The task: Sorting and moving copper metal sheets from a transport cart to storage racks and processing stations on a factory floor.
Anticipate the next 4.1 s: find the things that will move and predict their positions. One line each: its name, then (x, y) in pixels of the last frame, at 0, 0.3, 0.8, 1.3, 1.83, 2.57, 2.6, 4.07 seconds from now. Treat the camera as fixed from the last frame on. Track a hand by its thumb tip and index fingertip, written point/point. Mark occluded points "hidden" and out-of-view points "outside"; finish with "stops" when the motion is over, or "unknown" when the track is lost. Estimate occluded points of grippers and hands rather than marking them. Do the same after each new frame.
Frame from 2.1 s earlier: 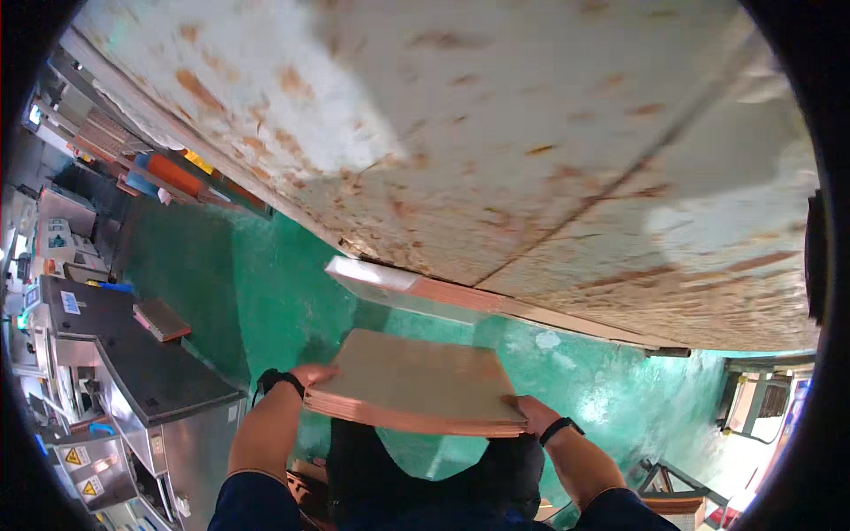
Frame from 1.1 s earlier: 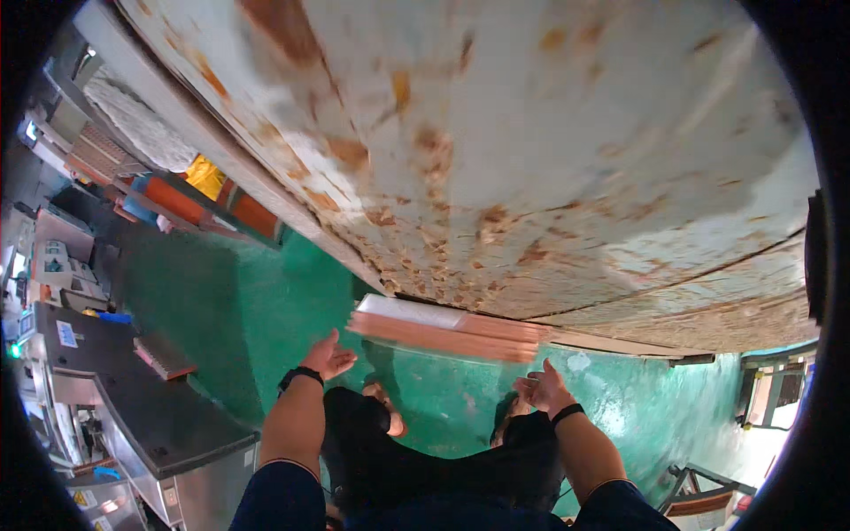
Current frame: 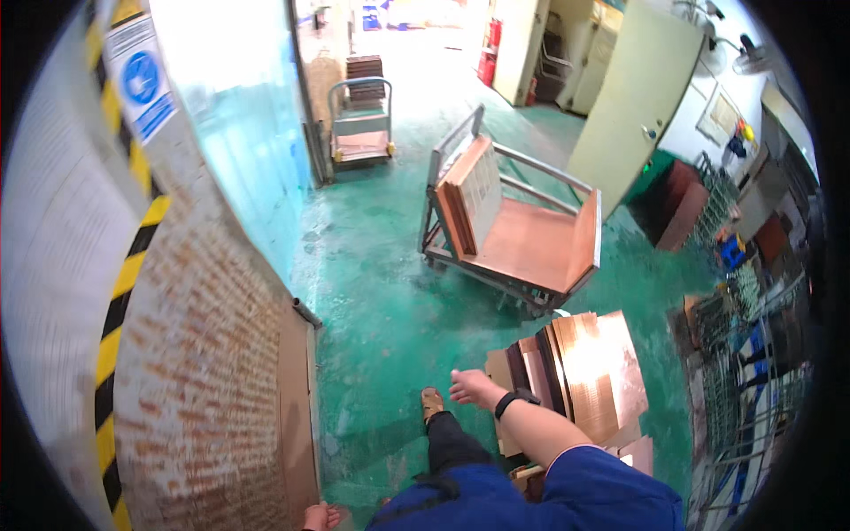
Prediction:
stack of copper sheets: (477, 199) (477, 199) (477, 199) (477, 199) (460, 207) (487, 213) (489, 213) (498, 234)
left hand: (328, 499)/(333, 507) (344, 415)/(347, 421) (383, 281)/(385, 289) (430, 232)/(430, 240) (446, 219)/(444, 230) (452, 217)/(468, 226) (454, 216)/(471, 224) (465, 256)/(473, 270)
right hand: (454, 372)/(452, 382) (505, 290)/(501, 301) (519, 170)/(514, 177) (491, 147)/(489, 152) (473, 152)/(479, 152) (495, 154)/(497, 154) (497, 154)/(498, 154) (530, 192)/(534, 198)

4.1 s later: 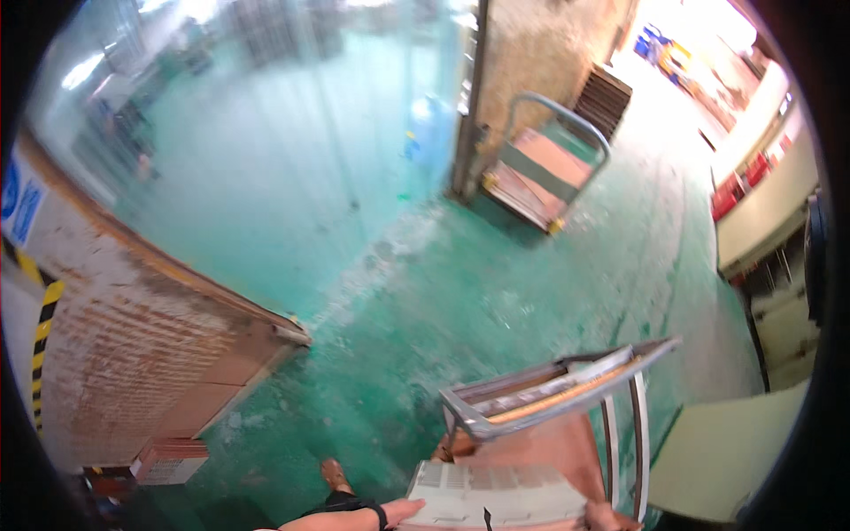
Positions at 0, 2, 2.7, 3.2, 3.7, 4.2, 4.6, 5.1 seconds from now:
stack of copper sheets: (498, 499) (195, 508) (170, 493) (179, 475) stops
left hand: (419, 501)/(417, 509) (172, 519)/(179, 522) (160, 504)/(169, 509) (155, 526)/outside (154, 475)/(160, 480) (198, 476)/(200, 479) (336, 483)/(334, 475) (477, 452)/(479, 430)
right hand: (584, 498)/(578, 506) (220, 499)/(225, 497) (178, 471)/(185, 478) (174, 506)/(183, 513) outside/(222, 530) outside outside (555, 520)/(543, 521)

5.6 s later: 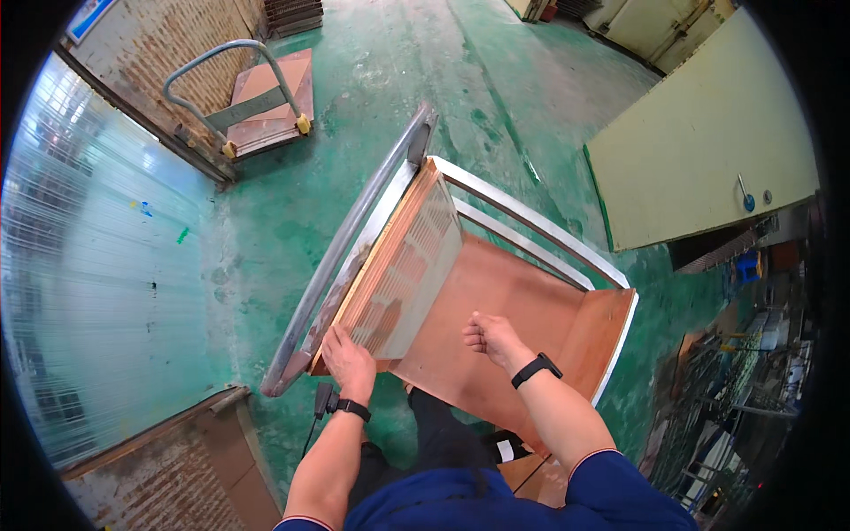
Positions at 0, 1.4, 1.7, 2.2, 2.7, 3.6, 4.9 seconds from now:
stack of copper sheets: (408, 268) (463, 322) (443, 365) (430, 377) (440, 372) (374, 498) outside
left hand: (356, 346)/(337, 325) (415, 376)/(429, 376) (390, 424)/(405, 422) (385, 437)/(396, 438) (395, 427)/(411, 428) outside outside
right hand: (477, 313)/(471, 324) (477, 295)/(478, 289) (444, 358)/(448, 351) (458, 292)/(463, 300) (490, 309)/(504, 314) (382, 473)/(395, 474) outside

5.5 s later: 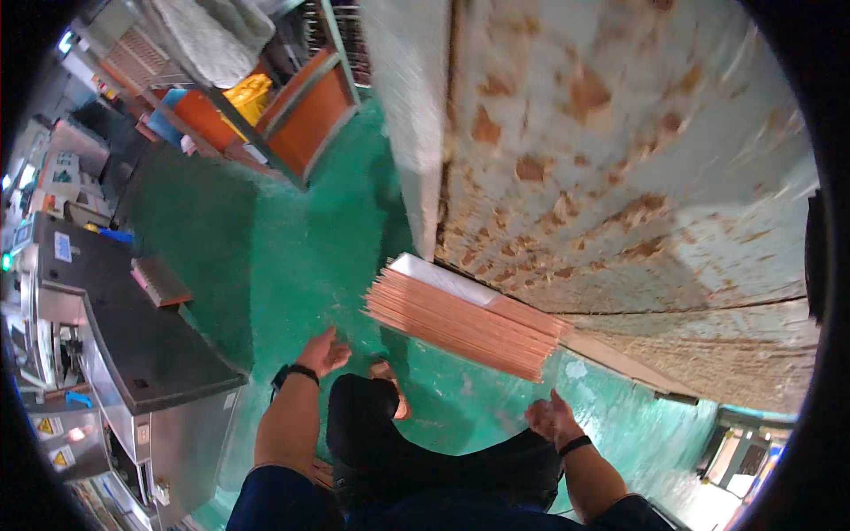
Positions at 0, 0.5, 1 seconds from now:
left hand: (331, 326)/(338, 337) (321, 467)/(329, 471) (327, 508)/(336, 507)
right hand: (557, 390)/(535, 402) (431, 335)/(442, 326) (362, 319)/(363, 307)

